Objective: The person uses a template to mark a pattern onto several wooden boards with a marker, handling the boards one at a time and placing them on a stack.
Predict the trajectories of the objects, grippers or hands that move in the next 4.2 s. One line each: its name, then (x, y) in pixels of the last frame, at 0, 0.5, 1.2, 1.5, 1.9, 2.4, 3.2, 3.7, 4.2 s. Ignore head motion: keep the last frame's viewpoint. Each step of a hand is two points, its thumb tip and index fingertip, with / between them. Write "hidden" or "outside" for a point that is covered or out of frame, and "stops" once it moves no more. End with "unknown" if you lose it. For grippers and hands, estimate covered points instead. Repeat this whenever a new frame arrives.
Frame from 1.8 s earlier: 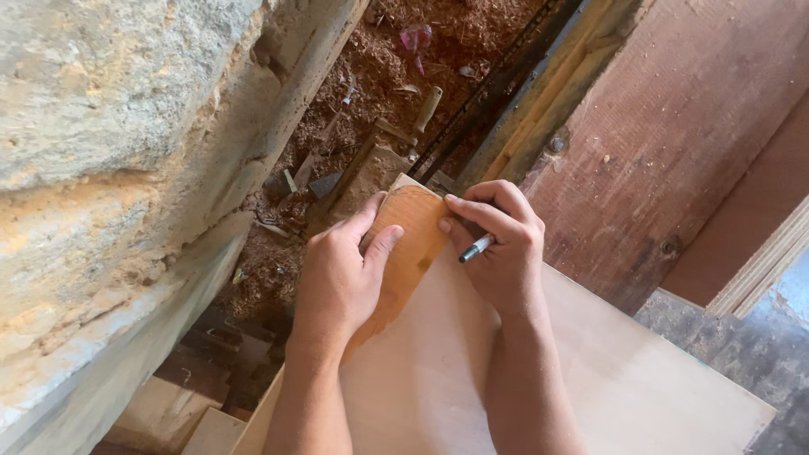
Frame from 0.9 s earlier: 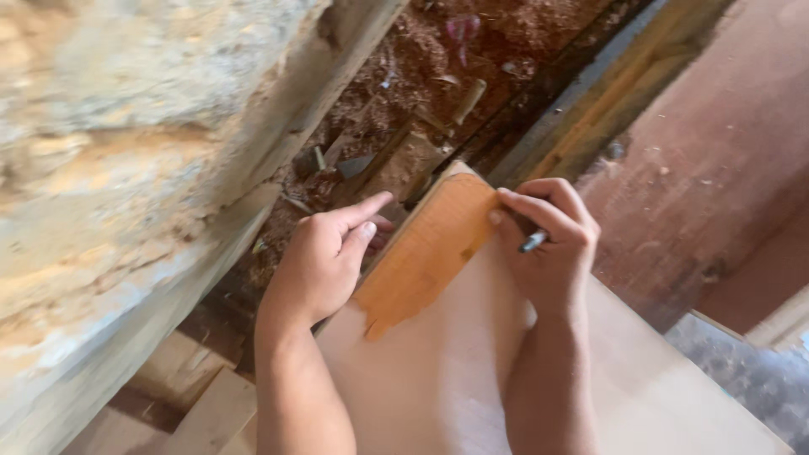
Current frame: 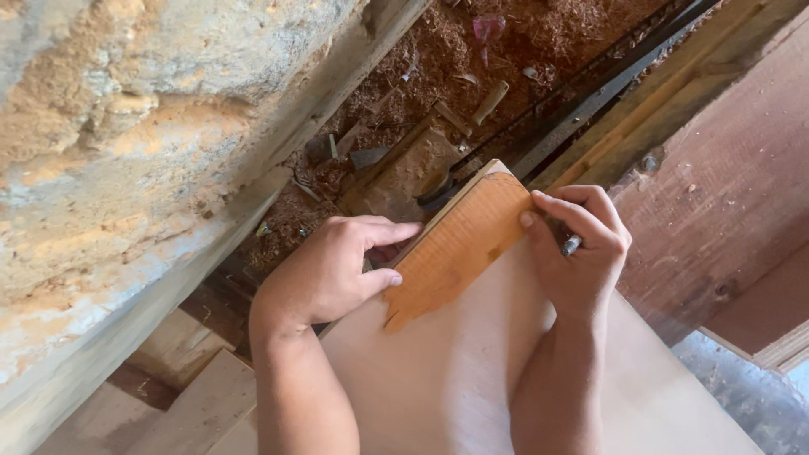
orange wooden template: (458, 246) (461, 244) (490, 233) (494, 236) (494, 237) (492, 242) (492, 220) (501, 301) (458, 371)
marker pen with black cap: (571, 244) (568, 246) (560, 242) (640, 258) (605, 147) (575, 140) (602, 421) (567, 388) outside
left hand: (400, 281)/(418, 223) (436, 244)/(429, 190) (494, 211)/(455, 187) (492, 211)/(452, 181) (494, 215)/(454, 182) (491, 216)/(453, 181) (481, 213)/(446, 162) (520, 330)/(495, 248) (463, 380)/(446, 361)
right hand: (530, 214)/(539, 195) (528, 215)/(539, 197) (527, 216)/(541, 197) (607, 200)/(586, 181) (530, 159)/(525, 160) (508, 161)/(503, 162) (574, 381)/(565, 372) (552, 379)/(547, 375) outside

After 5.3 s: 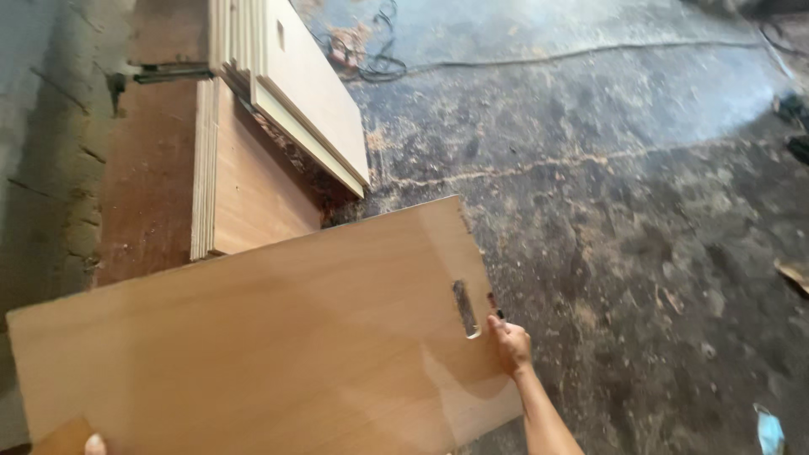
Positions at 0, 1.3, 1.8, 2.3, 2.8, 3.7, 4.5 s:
orange wooden template: (66, 440) outside outside outside outside outside outside
marker pen with black cap: (497, 310) outside outside outside outside outside (285, 20)
plywood board with handle slot: (278, 354) outside outside outside outside outside outside
plywood board with handle slot: hidden hidden (322, 95) (322, 95) (322, 95) (322, 95) (307, 85)
left hand: (121, 386)/(45, 430) outside outside outside outside outside outside
right hand: (490, 314)/(494, 334) outside outside outside outside outside (284, 12)/(273, 13)

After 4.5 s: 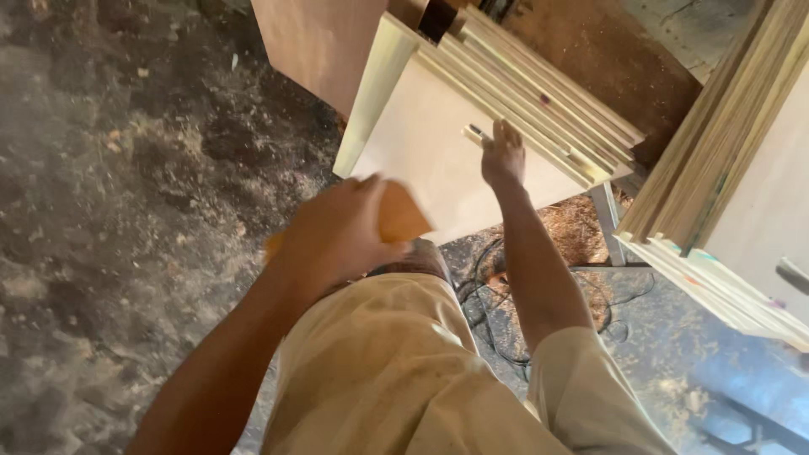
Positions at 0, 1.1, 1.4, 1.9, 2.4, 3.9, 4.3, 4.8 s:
orange wooden template: (392, 217) (31, 168) outside outside outside outside outside outside
marker pen with black cap: (480, 134) hidden hidden hidden hidden outside outside outside
plywood board with handle slot: (442, 158) (355, 169) (189, 38) outside outside outside stops
left hand: (415, 250)/(393, 182) (38, 132)/(44, 132) outside outside outside outside outside outside
right hand: (489, 138)/(498, 124) (339, 137)/(355, 140) outside outside outside outside outside outside

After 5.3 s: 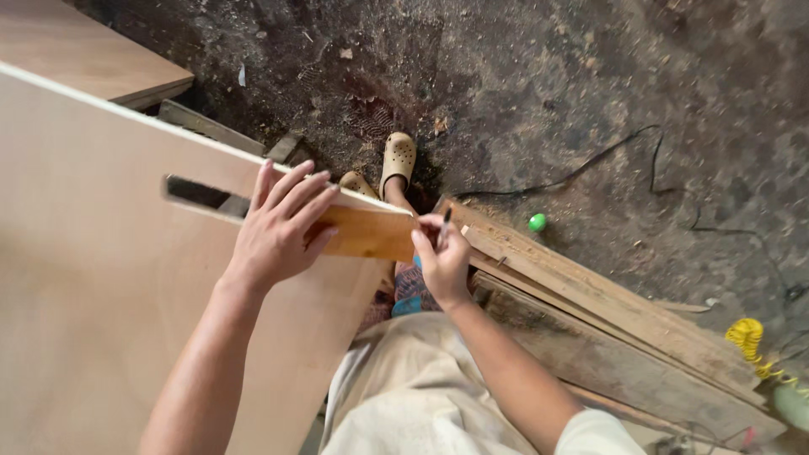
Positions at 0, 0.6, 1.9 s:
orange wooden template: (354, 233) (344, 218) (343, 215)
marker pen with black cap: (444, 229) (429, 264) (423, 268)
left hand: (330, 224)/(331, 184) (327, 203)/(322, 176) (323, 198)/(311, 167)
right hand: (413, 234)/(419, 223) (398, 250)/(411, 235) (394, 249)/(406, 236)

